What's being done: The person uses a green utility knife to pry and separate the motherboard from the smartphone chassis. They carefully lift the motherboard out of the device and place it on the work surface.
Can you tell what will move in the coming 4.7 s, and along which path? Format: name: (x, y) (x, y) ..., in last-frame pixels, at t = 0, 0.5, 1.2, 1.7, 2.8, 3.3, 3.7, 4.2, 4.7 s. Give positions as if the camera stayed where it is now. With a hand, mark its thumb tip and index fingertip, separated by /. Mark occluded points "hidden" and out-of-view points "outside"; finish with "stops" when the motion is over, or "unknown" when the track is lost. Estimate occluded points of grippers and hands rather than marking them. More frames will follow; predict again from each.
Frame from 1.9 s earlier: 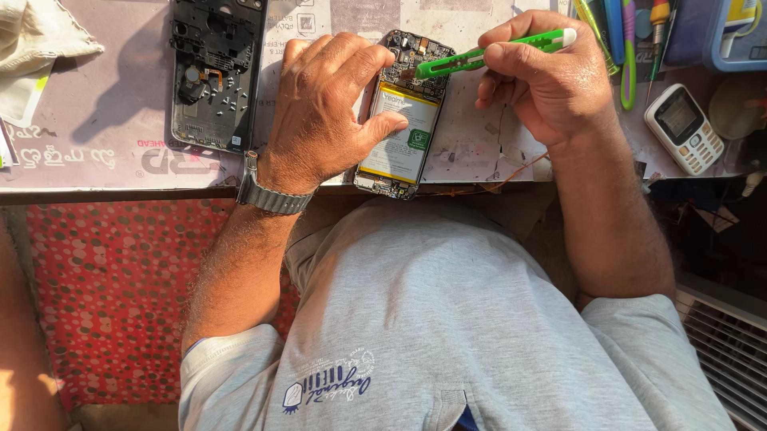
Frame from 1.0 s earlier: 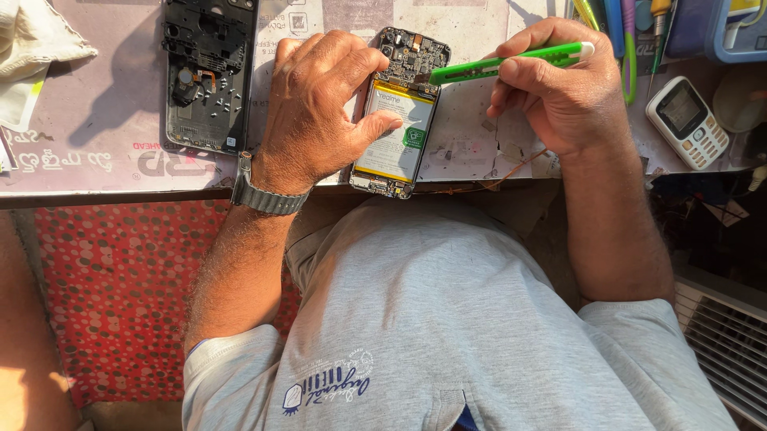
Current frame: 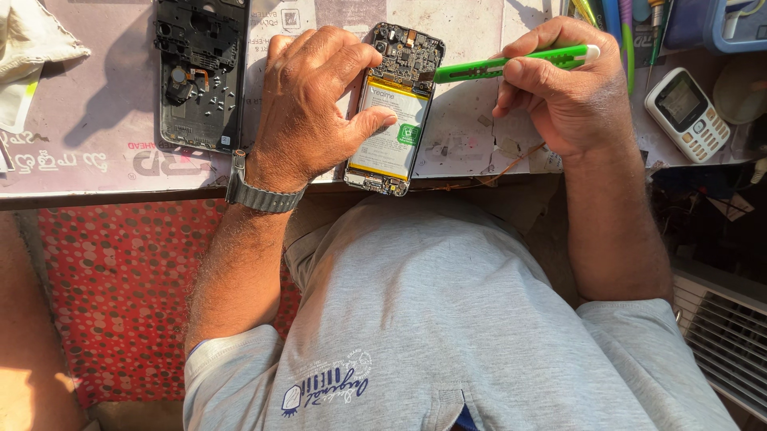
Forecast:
green utility knife: (513, 65) (514, 61) (512, 57) (547, 47) (583, 19) stops
opened smartphone with exposed battery and motherboard: (394, 109) (395, 109) (394, 110) (393, 110) (402, 102) (411, 95) (401, 105) stops
left hand: (395, 123)/(375, 66) (393, 123)/(374, 67) (388, 125)/(375, 68) (387, 125)/(374, 68) (376, 198)/(366, 128) (393, 146)/(344, 38) (393, 118)/(411, 82) (394, 116)/(405, 79) (395, 116)/(406, 71)
right hand: (517, 62)/(521, 61) (519, 49)/(517, 58) (517, 40)/(519, 46) (567, 34)/(557, 37) (453, 56)/(448, 13) (453, 48)/(438, 14) (455, 59)/(439, 15) (436, 103)/(449, 14) (445, 89)/(451, 26)

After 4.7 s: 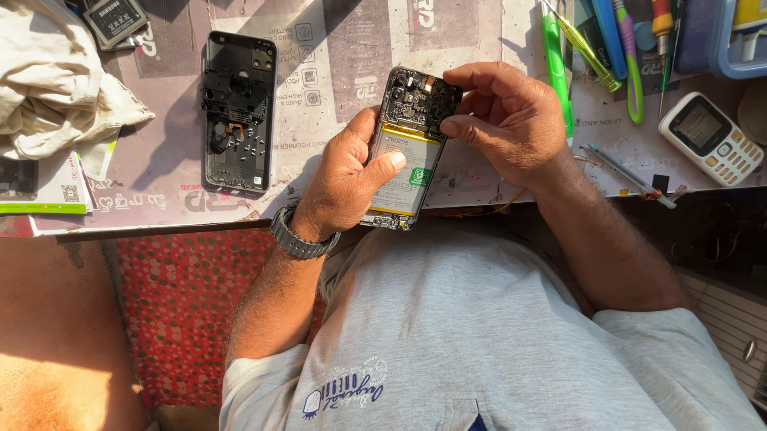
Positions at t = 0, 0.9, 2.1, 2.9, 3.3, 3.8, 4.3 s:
left hand: (401, 156)/(410, 116) (398, 156)/(406, 113) (398, 163)/(402, 118) (395, 165)/(398, 118) (395, 164)/(396, 115) (396, 162)/(395, 113) (389, 160)/(391, 112)
right hand: (446, 129)/(449, 76) (457, 110)/(454, 78) (438, 153)/(417, 130) (427, 154)/(424, 126) (429, 156)/(425, 131) (427, 151)/(435, 123) (461, 128)/(465, 79)

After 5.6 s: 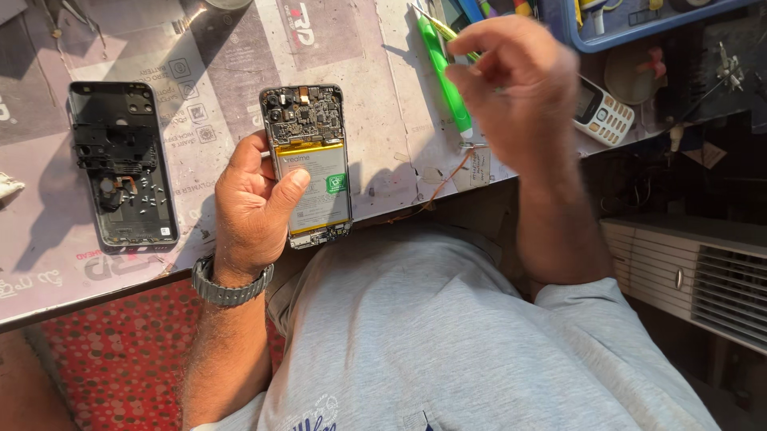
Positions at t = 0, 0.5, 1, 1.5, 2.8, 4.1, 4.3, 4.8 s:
green utility knife: (445, 74) (431, 73) (450, 126) (404, 142) (407, 120) (396, 107) stops
left hand: (304, 172)/(294, 136) (308, 159)/(299, 136) (304, 156)/(286, 133) (304, 157)/(277, 119) (308, 158)/(287, 126) (316, 163)/(302, 126) stops
right hand: (447, 65)/(460, 52) (434, 104)/(439, 61) (435, 137)/(432, 103) (396, 150)/(401, 126) (395, 116)/(394, 106) (391, 121)/(378, 105) stops

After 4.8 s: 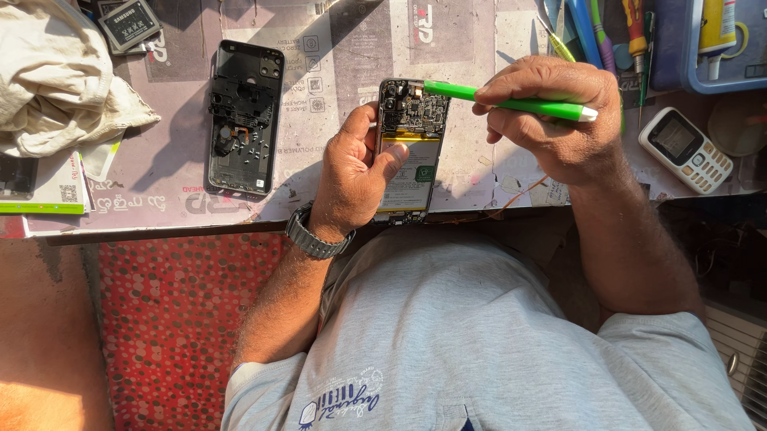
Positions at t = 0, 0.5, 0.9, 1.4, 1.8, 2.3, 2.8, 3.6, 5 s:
green utility knife: (508, 101) (507, 94) (526, 95) (492, 150) (477, 166) (496, 154) (511, 148) (528, 154) (492, 151)
left hand: (409, 148)/(403, 111) (409, 149)/(403, 112) (401, 143)/(397, 112) (394, 144)/(392, 108) (385, 131)/(396, 118) (387, 133)/(396, 118) (388, 135)/(397, 120) (387, 135)/(396, 119) (393, 140)/(395, 114)
right hand: (493, 117)/(488, 97) (491, 113)/(483, 89) (515, 107)/(509, 86) (475, 164)/(474, 140) (464, 180)/(460, 166) (491, 174)/(481, 148) (498, 160)/(492, 145) (516, 160)/(520, 139) (471, 152)/(486, 133)

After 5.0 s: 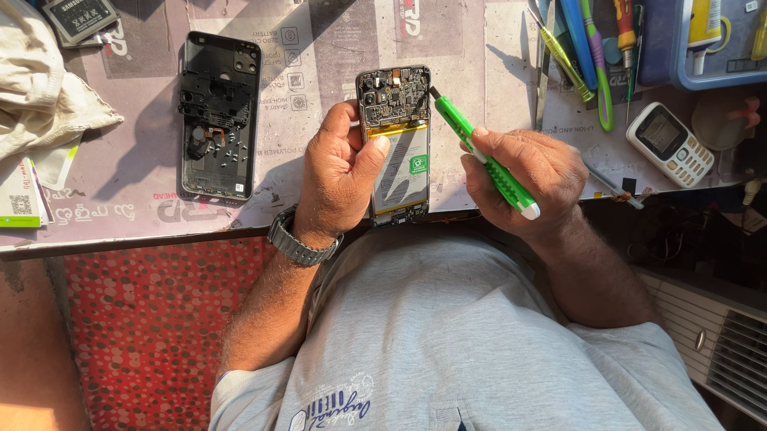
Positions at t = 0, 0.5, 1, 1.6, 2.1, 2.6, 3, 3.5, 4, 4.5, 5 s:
green utility knife: (484, 153) (485, 148) (496, 146) (457, 158) (504, 131) (459, 164) (457, 150) (495, 142) (465, 150) (528, 141) (492, 144)
right hand: (463, 154)/(479, 135) (462, 145)/(479, 130) (473, 142)/(485, 123) (442, 158)/(451, 138) (485, 123)/(492, 114) (443, 156)/(451, 144) (439, 141)/(447, 133) (477, 135)/(490, 125) (449, 138)/(455, 135) (516, 130)/(526, 118) (472, 135)/(484, 123)

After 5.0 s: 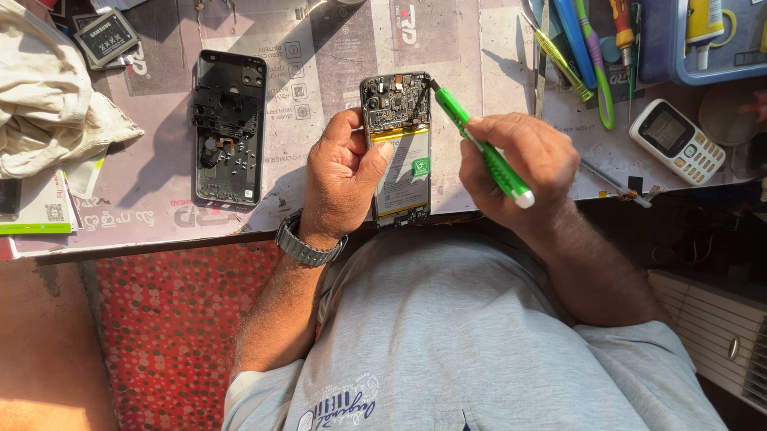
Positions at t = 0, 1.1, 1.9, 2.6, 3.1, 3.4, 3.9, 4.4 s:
green utility knife: (482, 145) (551, 94) (530, 97) (513, 108) (489, 152) (468, 153) stops
left hand: (387, 145)/(383, 119) (393, 149)/(396, 116) (395, 150)/(398, 113) (394, 151)/(399, 118) (389, 146)/(393, 105) stops
right hand: (463, 137)/(474, 125) (512, 111)/(516, 85) (489, 109)/(493, 84) (470, 114)/(476, 91) (447, 158)/(462, 131) (426, 157)/(450, 126) (416, 156)/(441, 126) (427, 148)/(449, 124)

